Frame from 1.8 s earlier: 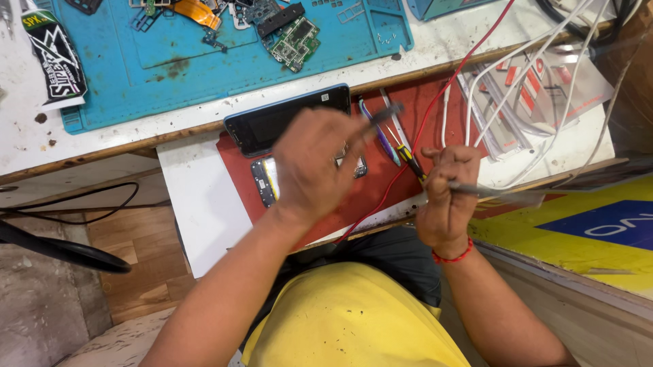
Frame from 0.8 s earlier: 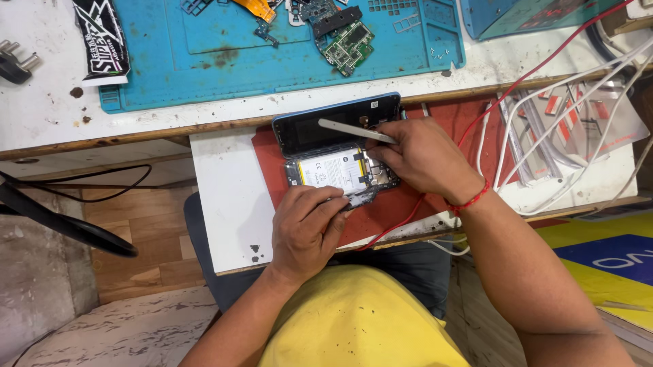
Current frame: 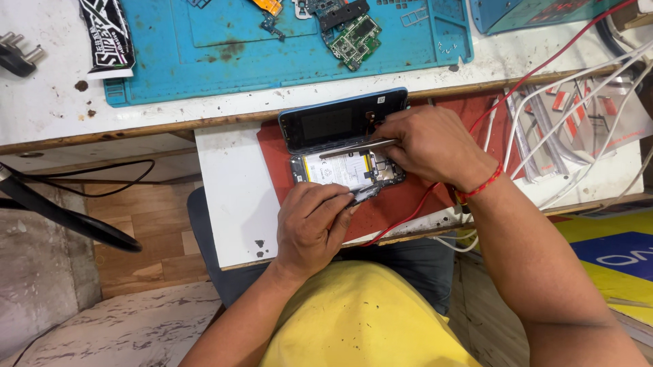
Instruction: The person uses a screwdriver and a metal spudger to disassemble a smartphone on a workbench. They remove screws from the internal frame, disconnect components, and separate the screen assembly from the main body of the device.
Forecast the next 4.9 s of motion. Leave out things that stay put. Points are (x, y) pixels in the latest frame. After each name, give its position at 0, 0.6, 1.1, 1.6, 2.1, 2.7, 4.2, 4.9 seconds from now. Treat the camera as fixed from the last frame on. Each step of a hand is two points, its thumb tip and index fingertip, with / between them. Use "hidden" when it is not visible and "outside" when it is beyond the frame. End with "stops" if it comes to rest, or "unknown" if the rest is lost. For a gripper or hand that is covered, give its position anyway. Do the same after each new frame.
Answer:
blue phone back cover: (343, 118) (343, 118) (343, 118) (343, 118) (343, 118) (343, 118) (367, 115) (399, 178)
silver metal tweezers: (360, 149) (467, 99) (447, 160) (442, 155) (441, 155) (455, 165) (469, 236) (494, 167)
black plastic motherboard cover: (364, 194) (365, 193) (366, 194) (367, 194) (364, 194) (362, 193) (441, 32) (441, 32)
left hand: (354, 208)/(350, 199) (355, 206)/(348, 200) (356, 207)/(351, 199) (357, 207)/(352, 199) (355, 203)/(348, 196) (354, 202)/(347, 195) (344, 109)/(345, 98) (363, 179)/(359, 169)
right hand: (388, 151)/(381, 141) (422, 127)/(415, 131) (410, 153)/(411, 141) (422, 146)/(406, 140) (424, 144)/(405, 140) (439, 153)/(424, 142) (443, 195)/(444, 184) (450, 165)/(441, 138)

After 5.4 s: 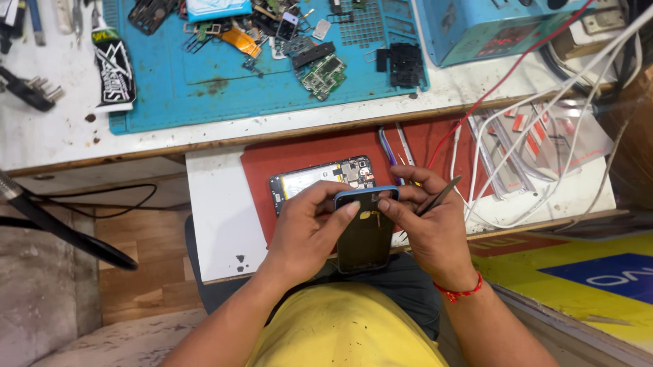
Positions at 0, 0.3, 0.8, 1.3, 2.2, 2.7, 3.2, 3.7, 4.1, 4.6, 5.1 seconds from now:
blue phone back cover: (365, 229) (365, 240) (366, 242) (363, 240) (368, 251) (370, 239) (366, 238) (359, 237) (356, 251) (363, 262) (356, 261)
silver metal tweezers: (439, 197) (435, 190) (427, 187) (438, 198) (405, 233) (406, 268) (399, 263) (368, 266) (394, 237) (423, 204) (423, 205)
left hand: (352, 206)/(352, 194) (349, 206)/(353, 202) (349, 209)/(353, 207) (346, 206)/(350, 204) (354, 215)/(355, 215) (361, 228)/(365, 209) (359, 229)/(364, 207) (349, 225)/(354, 205) (339, 215)/(345, 206) (353, 225)/(358, 218) (344, 222)/(348, 217)
right hand: (387, 202)/(397, 169) (381, 204)/(393, 165) (373, 209)/(387, 178) (389, 202)/(398, 181) (378, 207)/(385, 203) (378, 216)/(385, 215) (373, 220)/(377, 209) (362, 231)/(358, 206) (374, 222)/(383, 197) (376, 216)/(372, 211) (375, 218)/(367, 217)

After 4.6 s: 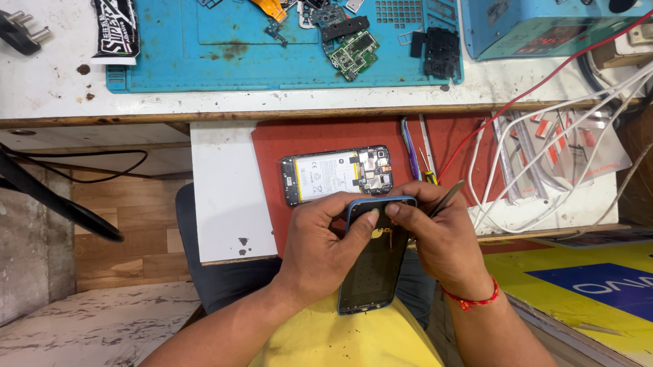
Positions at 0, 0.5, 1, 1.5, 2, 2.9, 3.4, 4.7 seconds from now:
blue phone back cover: (374, 255) (368, 252) (372, 258) (375, 232) (378, 233) (432, 242) (431, 240) (440, 66)
silver metal tweezers: (446, 199) (446, 199) (444, 208) (402, 263) (396, 265) (384, 293) hidden (449, 162)
left hand: (375, 216)/(379, 209) (365, 212)/(368, 207) (376, 219)/(380, 212) (372, 199)/(376, 178) (368, 204)/(373, 179) (364, 209)/(368, 180) (358, 186)/(368, 184) (341, 206)/(328, 158)
right hand: (394, 208)/(389, 201) (392, 209)/(382, 207) (392, 213)/(388, 209) (375, 231)/(392, 193) (361, 261)/(391, 191) (481, 229)/(400, 203) (471, 245)/(408, 184) (443, 169)/(444, 159)

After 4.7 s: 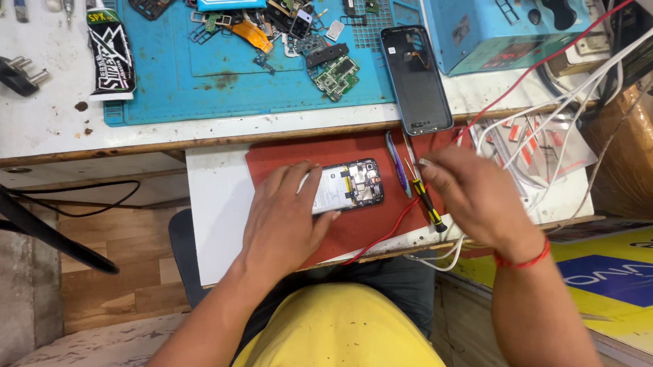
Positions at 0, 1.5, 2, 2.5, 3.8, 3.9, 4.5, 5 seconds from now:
opened smartphone body with white battery: (335, 187) (330, 210) (326, 211) (294, 213) (288, 212) (290, 206) (303, 197) (303, 195)
silver metal tweezers: (428, 163) (429, 190) stops
left hand: (334, 214)/(319, 170) (327, 225)/(320, 220) (324, 221)/(318, 216) (297, 226)/(325, 195) (250, 206)/(314, 181) (270, 200)/(306, 174) (300, 217)/(315, 175) (302, 214)/(314, 177)
right hand: (424, 170)/(423, 161) (352, 203)/(353, 193) (346, 205)/(365, 203) (338, 239)/(340, 225) (370, 236)/(374, 227) (383, 214)/(393, 200) (407, 191)/(417, 179) (404, 193)/(413, 183)

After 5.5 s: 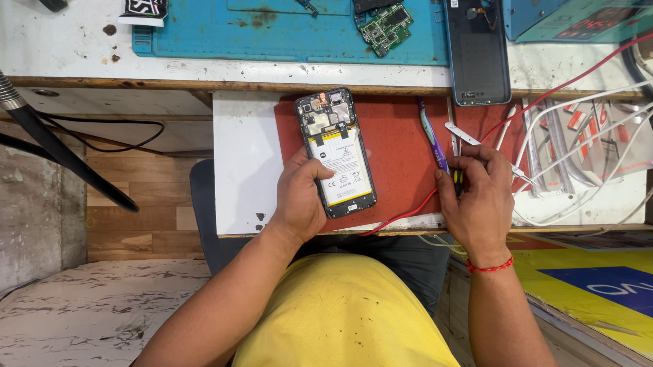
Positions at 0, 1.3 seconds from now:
opened smartphone body with white battery: (336, 152) (308, 165)
left hand: (327, 172)/(346, 135) (258, 139)/(327, 120)
right hand: (439, 173)/(452, 163) (374, 200)/(385, 188)

